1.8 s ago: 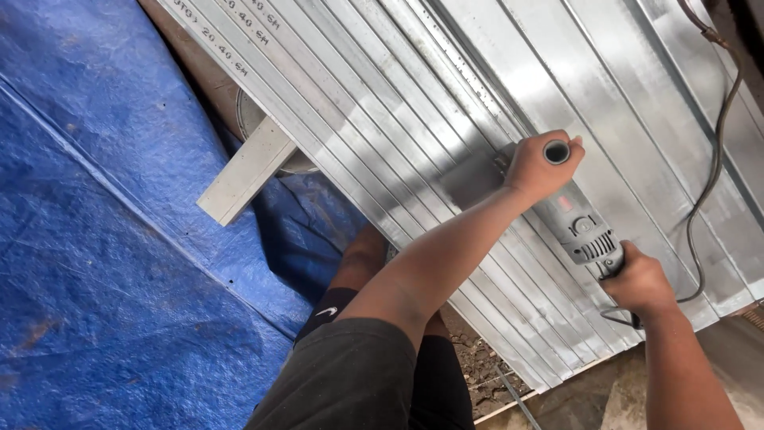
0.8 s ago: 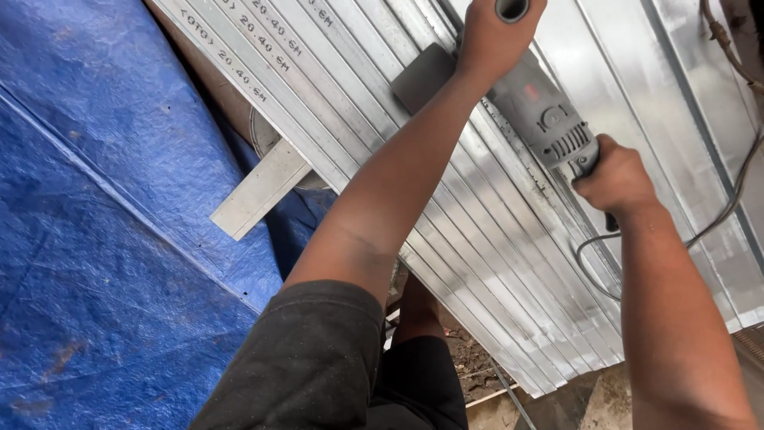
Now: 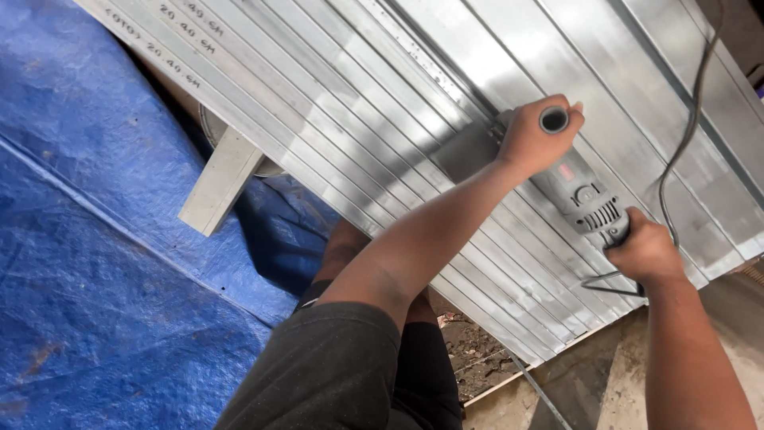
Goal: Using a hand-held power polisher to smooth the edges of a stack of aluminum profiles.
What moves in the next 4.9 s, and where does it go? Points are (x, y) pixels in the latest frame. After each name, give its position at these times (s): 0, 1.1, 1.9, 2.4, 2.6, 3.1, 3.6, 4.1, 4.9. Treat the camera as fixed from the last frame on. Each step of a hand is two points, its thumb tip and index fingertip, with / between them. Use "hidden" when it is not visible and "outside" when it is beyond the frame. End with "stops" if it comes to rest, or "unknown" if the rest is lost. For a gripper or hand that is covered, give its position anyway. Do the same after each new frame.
grey corded drum polisher: (563, 174) (513, 98) (394, 64) (477, 148) (482, 158) (355, 75) (388, 114) (430, 167) (381, 155)
left hand: (576, 112)/(549, 132) (522, 14)/(500, 40) unknown
right hand: (616, 251)/(622, 233) (571, 181)/(576, 165) (467, 132)/(470, 113) (536, 220)/(543, 205) (539, 229)/(546, 214) (438, 150)/(441, 133) (461, 186)/(469, 164) (485, 235)/(496, 211) (429, 208)/(442, 193)

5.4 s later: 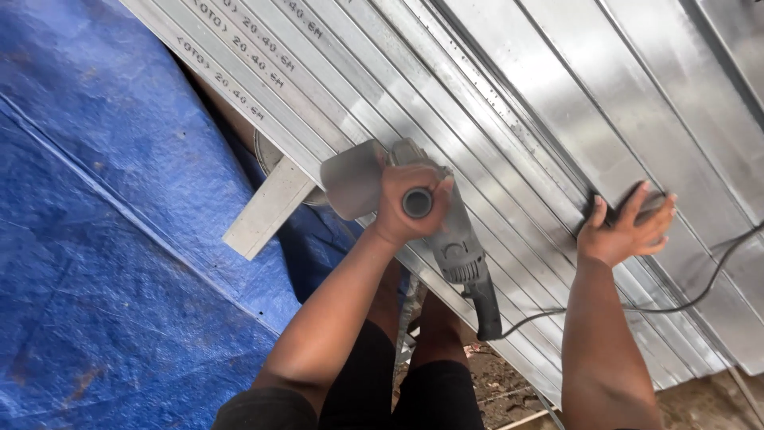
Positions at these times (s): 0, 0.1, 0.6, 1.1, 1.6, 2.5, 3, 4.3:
grey corded drum polisher: (444, 225) (451, 221) (469, 205) (482, 236) (591, 223) (646, 190) (687, 252) (516, 58)
left hand: (450, 182)/(428, 212) (455, 179)/(435, 213) (456, 176)/(428, 206) (478, 196)/(455, 232) (602, 167)/(568, 196) (689, 125)/(649, 148) (737, 201)/(697, 221) outside
right hand: (600, 198)/(648, 187) (600, 196)/(658, 194) (607, 192)/(678, 207) (519, 297)/(510, 268) (629, 282)/(657, 268) (681, 248)/(708, 237) (713, 309)/(744, 296) (562, 136)/(594, 125)

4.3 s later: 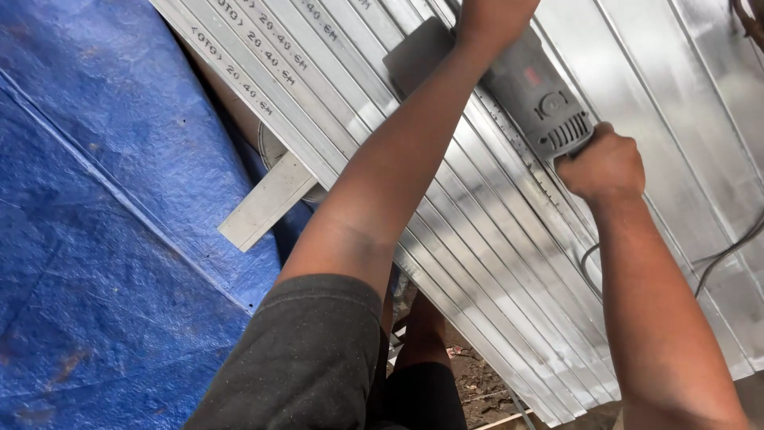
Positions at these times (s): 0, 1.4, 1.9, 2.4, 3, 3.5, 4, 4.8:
grey corded drum polisher: (525, 79) (548, 129) (493, 20) (506, 50) (555, 187) (496, 141) (445, 41) (490, 235)
left hand: outside (586, 30)/(558, 61) unknown
right hand: (563, 157)/(593, 148) (581, 201)/(609, 194) (522, 103)/(563, 93) (544, 129)/(585, 120) (593, 252)/(622, 246) (541, 207)/(568, 200) (488, 118)/(523, 108) (530, 308)/(542, 304)

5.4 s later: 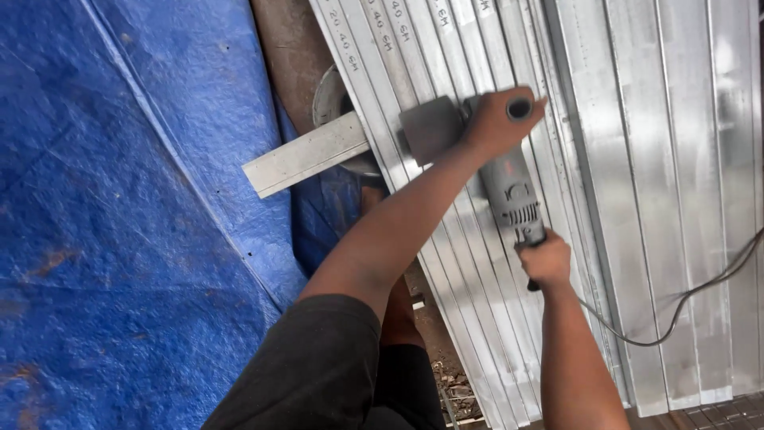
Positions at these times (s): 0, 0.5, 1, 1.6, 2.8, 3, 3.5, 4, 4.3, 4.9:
grey corded drum polisher: (504, 171) (487, 119) (535, 222) (502, 172) (500, 246) (487, 249) (438, 125) (452, 113) (486, 186) (501, 238)
left hand: (541, 105)/(526, 123) (520, 21)/(500, 59) (582, 167)/(580, 176) (545, 103)/(547, 117) (528, 193)/(518, 216) (513, 194)/(500, 215) (459, 30)/(445, 62) (478, 14)/(465, 48) (515, 113)/(510, 137) (531, 179)/(514, 203)
right hand: (522, 250)/(532, 242) (509, 206)/(515, 203) (542, 295)/(555, 288) (518, 249)/(531, 243) (516, 315)/(531, 309) (504, 315)/(518, 308) (469, 206)/(477, 203) (484, 199)/(490, 197) (507, 258)/(519, 254) (521, 311)/(531, 304)

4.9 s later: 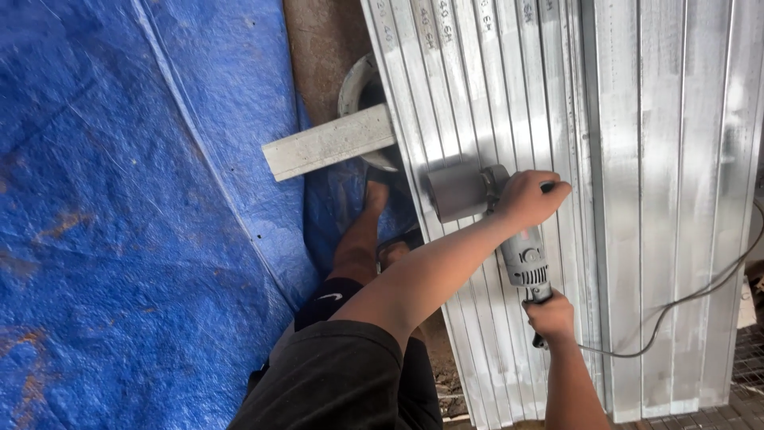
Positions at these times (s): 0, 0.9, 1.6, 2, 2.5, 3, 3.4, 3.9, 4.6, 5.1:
grey corded drum polisher: (518, 236) outside (502, 123) (491, 134) (454, 9) outside (496, 81) (525, 120) outside (529, 119)
left hand: (563, 182)/(544, 202) outside (549, 34)/(541, 57) (538, 46)/(531, 65) outside outside outside (585, 23)/(565, 48) outside (591, 18)/(568, 49)
right hand: (526, 308)/(534, 303) (485, 93)/(492, 94) (518, 204)/(532, 202) (505, 213)/(516, 212) (474, 110)/(481, 111) (483, 85)/(492, 86) (510, 175)/(518, 176) (532, 208)/(538, 210) (508, 92)/(512, 91) (536, 206)/(548, 203)

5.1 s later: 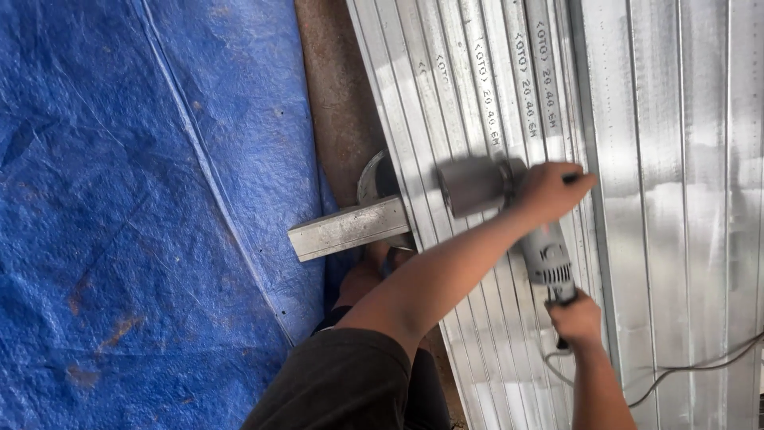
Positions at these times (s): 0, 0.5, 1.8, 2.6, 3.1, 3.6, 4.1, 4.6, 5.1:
grey corded drum polisher: (540, 234) (564, 265) (533, 222) (478, 142) (544, 130) (590, 233) (575, 148) (585, 97) (616, 217)
left hand: (593, 175)/(573, 198) (623, 214)/(600, 233) (575, 156)/(560, 181) (511, 52)/(497, 78) (610, 46)/(584, 66) (663, 177)/(636, 194) (648, 64)/(625, 89) (663, 16)/outside (693, 160)/(664, 174)
right hand: (549, 305)/(561, 298) (568, 335)/(574, 333) (547, 294)/(555, 287) (495, 220)/(504, 216) (553, 218)/(556, 219) (594, 309)/(599, 307) (582, 235)/(589, 231) (593, 196)/(599, 197) (618, 296)/(624, 292)

